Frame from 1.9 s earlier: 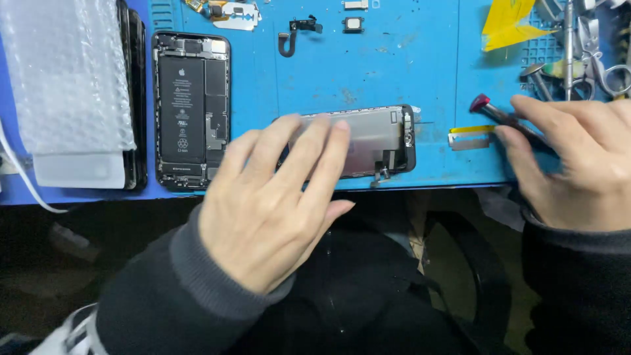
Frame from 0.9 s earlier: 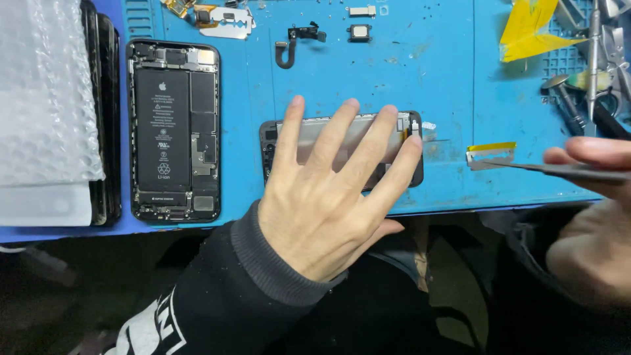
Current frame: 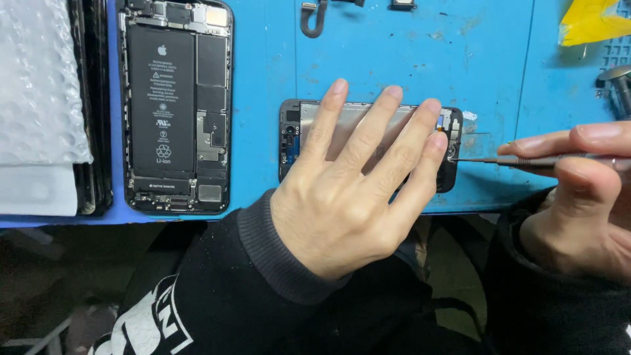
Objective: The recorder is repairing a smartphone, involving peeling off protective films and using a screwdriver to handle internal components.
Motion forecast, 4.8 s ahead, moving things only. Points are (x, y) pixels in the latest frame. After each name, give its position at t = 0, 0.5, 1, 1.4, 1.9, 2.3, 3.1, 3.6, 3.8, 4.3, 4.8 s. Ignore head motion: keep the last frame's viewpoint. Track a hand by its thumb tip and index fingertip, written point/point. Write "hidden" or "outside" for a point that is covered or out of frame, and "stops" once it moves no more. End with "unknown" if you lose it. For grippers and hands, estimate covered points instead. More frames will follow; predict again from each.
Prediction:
right hand: (593, 177)/(582, 149) (589, 189)/(596, 130) (594, 180)/(580, 143) (617, 178)/(587, 153) (573, 182)/(581, 145) (616, 182)/(597, 146) outside/(611, 145) (622, 191)/(613, 132) (619, 180)/(606, 132) (613, 191)/(601, 149) outside/(605, 149)

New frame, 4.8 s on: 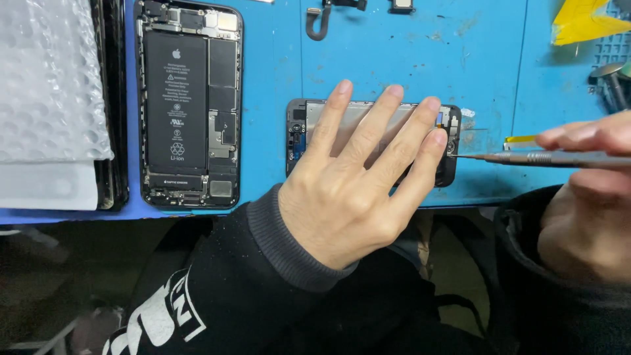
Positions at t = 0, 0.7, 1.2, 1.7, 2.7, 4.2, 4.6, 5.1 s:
silver precision screwdriver with red cap: (562, 160) (568, 153) (584, 118) (592, 71) (617, 42) outside (592, 115) outside
right hand: (619, 178)/(593, 140) (572, 169)/(557, 152) outside/(613, 110) outside/(626, 61) outside (572, 59)/(607, 17) (524, 92)/(545, 64) (607, 87)/(628, 27)

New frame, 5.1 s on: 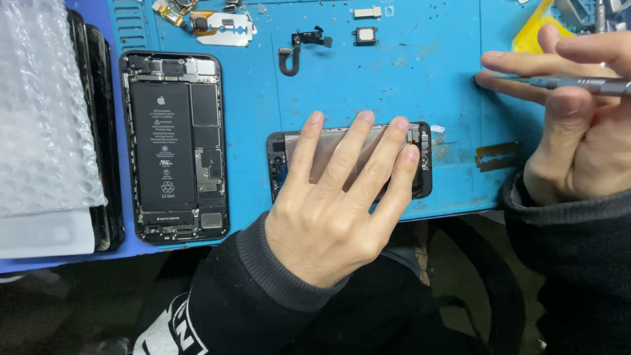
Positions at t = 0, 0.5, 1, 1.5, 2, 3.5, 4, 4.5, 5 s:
silver precision screwdriver with red cap: (582, 85) (574, 90) (526, 109) (522, 109) (523, 120) (535, 113) (536, 101) (537, 103) (534, 112)
right hand: (548, 101)/(560, 47) (619, 115)/(579, 87) (524, 107)/(527, 92) (512, 105)/(518, 102) (502, 114)/(506, 103) (586, 126)/(557, 85) (586, 109)/(560, 88) (584, 117)/(560, 92) (591, 130)/(561, 78)

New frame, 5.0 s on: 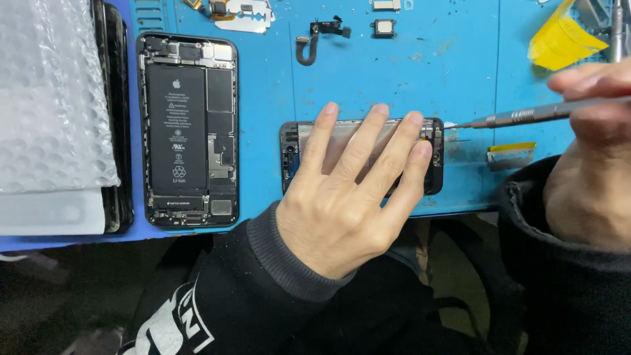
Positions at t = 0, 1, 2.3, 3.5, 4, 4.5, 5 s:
silver precision screwdriver with red cap: (557, 111) (557, 101) outside outside outside outside outside
phone display assembly with metal backplate: (362, 160) (364, 160) (367, 166) (365, 158) (369, 148) stops
left hand: (408, 183)/(418, 146) (408, 182)/(415, 147) (408, 193)/(426, 153) (406, 186)/(427, 142) (404, 182)/(430, 135) stops
right hand: (617, 131)/(588, 77) (544, 121)/(545, 104) outside outside outside outside (591, 9)/outside

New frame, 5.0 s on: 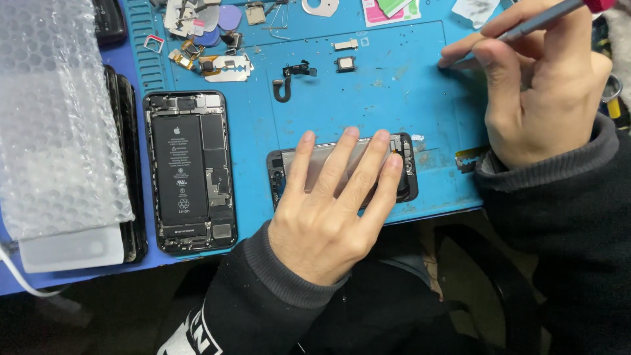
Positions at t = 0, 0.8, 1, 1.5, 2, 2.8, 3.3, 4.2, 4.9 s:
silver precision screwdriver with red cap: (527, 28) (512, 44) (540, 36) (510, 124) (486, 136) (490, 147) (477, 139) (483, 137) (484, 138)
right hand: (497, 53)/(508, 43) (540, 45)/(530, 16) (574, 56)/(515, 47) (516, 129)/(515, 115) (477, 131)/(486, 123) (477, 164)/(491, 141) (504, 138)/(491, 109) (527, 142)/(509, 102) (514, 135)/(497, 116)

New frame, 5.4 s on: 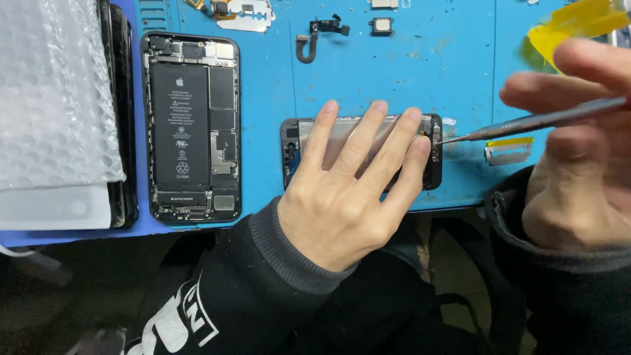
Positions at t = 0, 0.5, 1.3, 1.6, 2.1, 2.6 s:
silver precision screwdriver with red cap: (547, 119) (552, 115) (579, 33) (575, 32) (578, 33) (587, 32)
right hand: (582, 143)/(574, 103) (541, 110)/(548, 96) (624, 59)/(587, 44) (625, 50)/(585, 47) (607, 42)/(567, 48) (558, 65)/(566, 49)

